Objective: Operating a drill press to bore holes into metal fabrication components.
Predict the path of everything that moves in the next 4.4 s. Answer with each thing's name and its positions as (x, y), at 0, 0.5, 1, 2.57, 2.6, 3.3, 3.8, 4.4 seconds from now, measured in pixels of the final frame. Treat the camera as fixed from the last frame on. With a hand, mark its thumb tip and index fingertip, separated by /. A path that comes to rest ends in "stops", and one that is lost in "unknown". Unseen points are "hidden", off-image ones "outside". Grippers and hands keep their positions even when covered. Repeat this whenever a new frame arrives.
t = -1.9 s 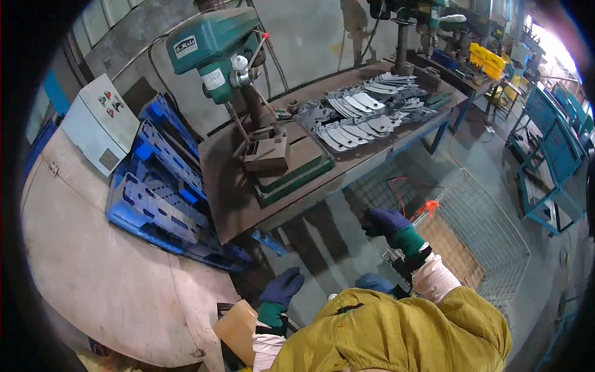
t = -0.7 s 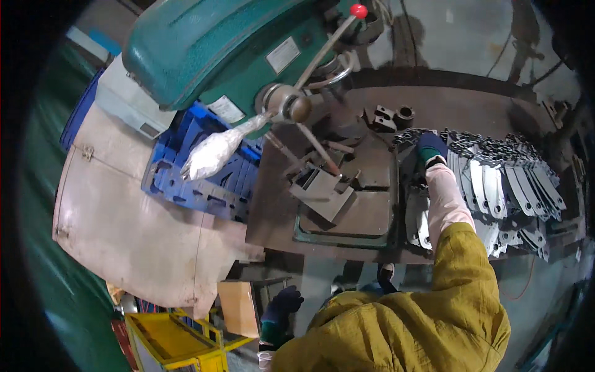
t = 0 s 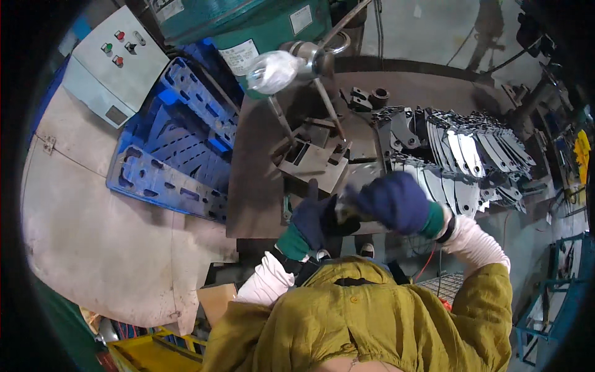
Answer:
drill press feed handle with white-wrapped grip: (284, 69) (284, 69) (278, 65) (328, 109) (333, 108) (350, 98) (349, 97) (360, 87)
curved metal plate with holes: (346, 208) (293, 185) (292, 169) (292, 168) (293, 168) (299, 166) (291, 166) (293, 167)
left hand: (337, 220)/(335, 195) (291, 192)/(296, 186) (292, 193)/(294, 178) (298, 174)/(300, 182) (298, 174)/(300, 181) (300, 178)/(301, 185) (296, 176)/(299, 182) (298, 176)/(298, 180)
right hand: (370, 210)/(353, 189) (349, 94)/(317, 115) (288, 20)/(239, 89) (309, 145)/(306, 131) (312, 141)/(311, 129) (332, 112)/(337, 107) (335, 105)/(341, 101) (351, 94)/(354, 88)

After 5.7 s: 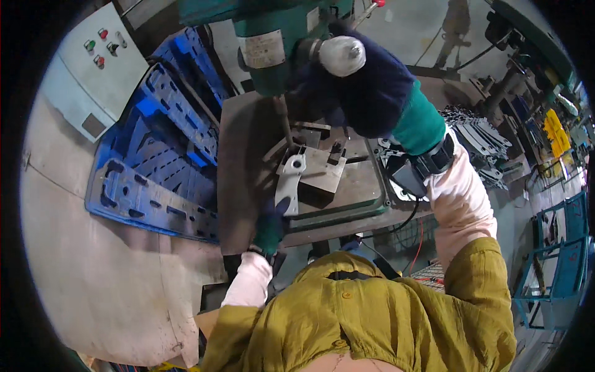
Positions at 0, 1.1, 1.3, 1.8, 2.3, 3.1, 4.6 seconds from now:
drill press feed handle with white-wrapped grip: (337, 55) (343, 59) (343, 59) (343, 59) (343, 59) (343, 50) (341, 98)
curved metal plate with holes: (289, 184) (247, 218) (258, 211) (269, 215) (262, 211) hidden hidden
curved metal plate with holes: hidden hidden hidden (402, 145) (306, 215) (290, 174) (290, 173)
left hand: (285, 200)/(286, 198) (249, 227)/(248, 227) (254, 220)/(259, 220) (270, 222)/(254, 218) (281, 212)/(300, 218) (289, 180)/(295, 185) (290, 185)/(285, 184)
right hand: (352, 40)/(309, 52) (394, 133)/(399, 128) (401, 128)/(402, 126) (426, 178)/(414, 167) (338, 197)/(336, 187) (345, 19)/(295, 51) (327, 111)/(331, 105)

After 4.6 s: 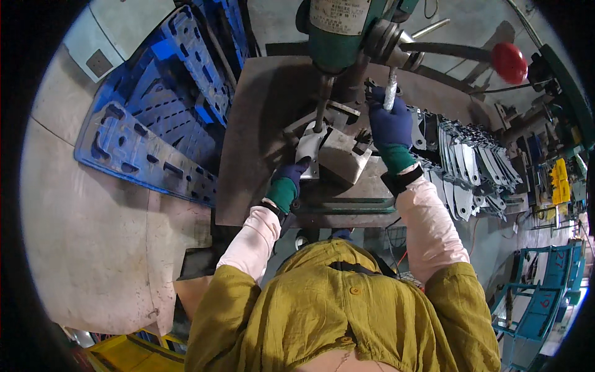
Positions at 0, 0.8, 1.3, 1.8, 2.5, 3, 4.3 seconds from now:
drill press feed handle with white-wrapped grip: (390, 91) (401, 80) (406, 71) (395, 106) (418, 45) (403, 45) (241, 94)
curved metal plate with holes: (309, 150) (312, 152) (317, 150) (308, 151) (276, 186) (275, 189) (267, 194)
left hand: (307, 162)/(300, 160) (310, 157)/(308, 162) (316, 156)/(312, 161) (302, 155)/(305, 155) (271, 192)/(260, 187) (274, 201)/(266, 192) (281, 218)/(254, 199)
right hand: (373, 100)/(378, 95) (391, 83)/(398, 75) (398, 81)/(403, 74) (419, 82)/(383, 74) (453, 36)/(408, 27) (453, 34)/(416, 31) (405, 140)/(414, 138)

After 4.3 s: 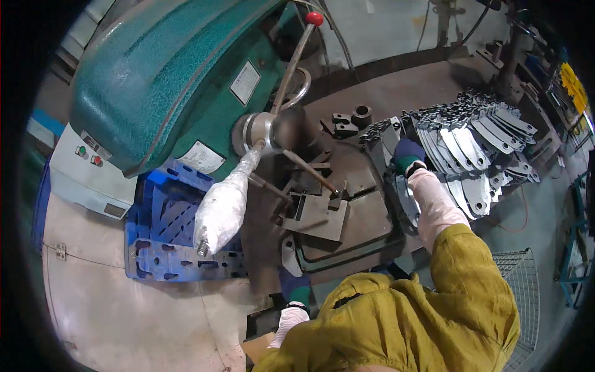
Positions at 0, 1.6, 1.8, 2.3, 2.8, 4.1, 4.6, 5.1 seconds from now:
drill press feed handle with white-wrapped grip: (232, 186) (322, 75) (324, 76) (334, 86) (339, 139) (346, 121) (336, 98) (327, 137)
curved metal plate with holes: (291, 258) (286, 245) (286, 245) hidden hidden hidden hidden hidden
curved metal plate with holes: (391, 139) (301, 224) (301, 218) (299, 215) (302, 212) (304, 214) (303, 215) (302, 210)
left hand: (307, 275)/(280, 266) (310, 243)/(311, 238) (307, 231)/(310, 228) (303, 223)/(311, 227) (305, 222)/(310, 221) (306, 225)/(311, 227) (304, 221)/(307, 225) (303, 223)/(307, 222)
right hand: (395, 155)/(403, 147) (279, 134)/(235, 184) (239, 132)/(205, 191) (242, 148)/(221, 173) (297, 203)/(294, 191) (316, 145)/(315, 133) (326, 105)/(325, 94) (307, 189)/(306, 180)

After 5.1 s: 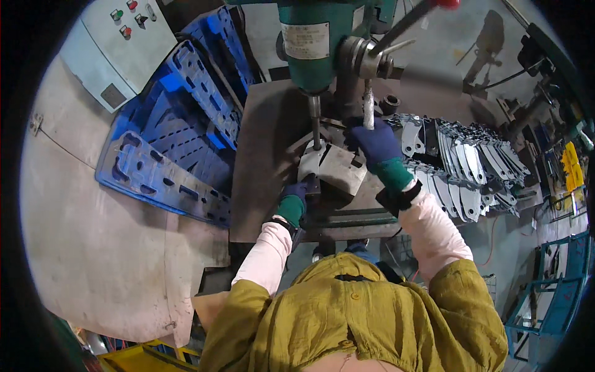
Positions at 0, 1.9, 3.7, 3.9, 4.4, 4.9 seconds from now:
drill press feed handle with white-wrapped grip: (369, 104) (373, 63) (373, 63) (373, 63) (392, 59) (386, 91)
curved metal plate with holes: (310, 166) (281, 206) (286, 197) (286, 197) hidden hidden
curved metal plate with holes: hidden hidden (335, 189) (312, 178) (311, 166) (310, 166)
left hand: (308, 178)/(310, 179) (281, 219)/(267, 212) (325, 224)/(325, 210) (304, 203)/(306, 202) (312, 175)/(314, 183) (311, 174)/(312, 180)
right hand: (350, 134)/(348, 127) (426, 123)/(427, 123) (368, 204)/(355, 184) (394, 130)/(365, 122) (411, 33)/(361, 48) (386, 68)/(359, 67)

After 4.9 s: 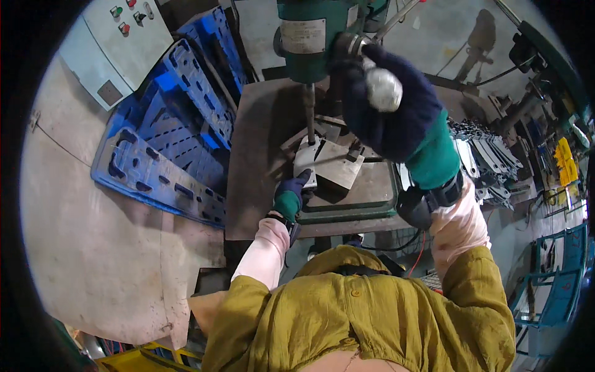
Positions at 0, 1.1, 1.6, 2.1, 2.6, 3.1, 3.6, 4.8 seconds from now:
drill press feed handle with white-wrapped grip: (380, 84) (368, 104) (374, 101) (381, 92) (382, 84) (368, 111) (396, 49) (345, 72)
curved metal plate with holes: (305, 162) (305, 162) (307, 164) (309, 163) (308, 163) (307, 163) (305, 169) (282, 203)
left hand: (307, 170)/(307, 176) (308, 171)/(305, 176) (310, 174)/(308, 179) (311, 170)/(309, 178) (311, 172)/(308, 183) (310, 172)/(310, 181) (298, 176)/(302, 175) (283, 212)/(276, 208)
right hand: (381, 60)/(355, 59) (355, 118)/(357, 107) (361, 111)/(368, 96) (371, 98)/(374, 88) (372, 88)/(375, 83) (345, 141)/(340, 131) (385, 36)/(340, 43) (433, 142)/(426, 142)

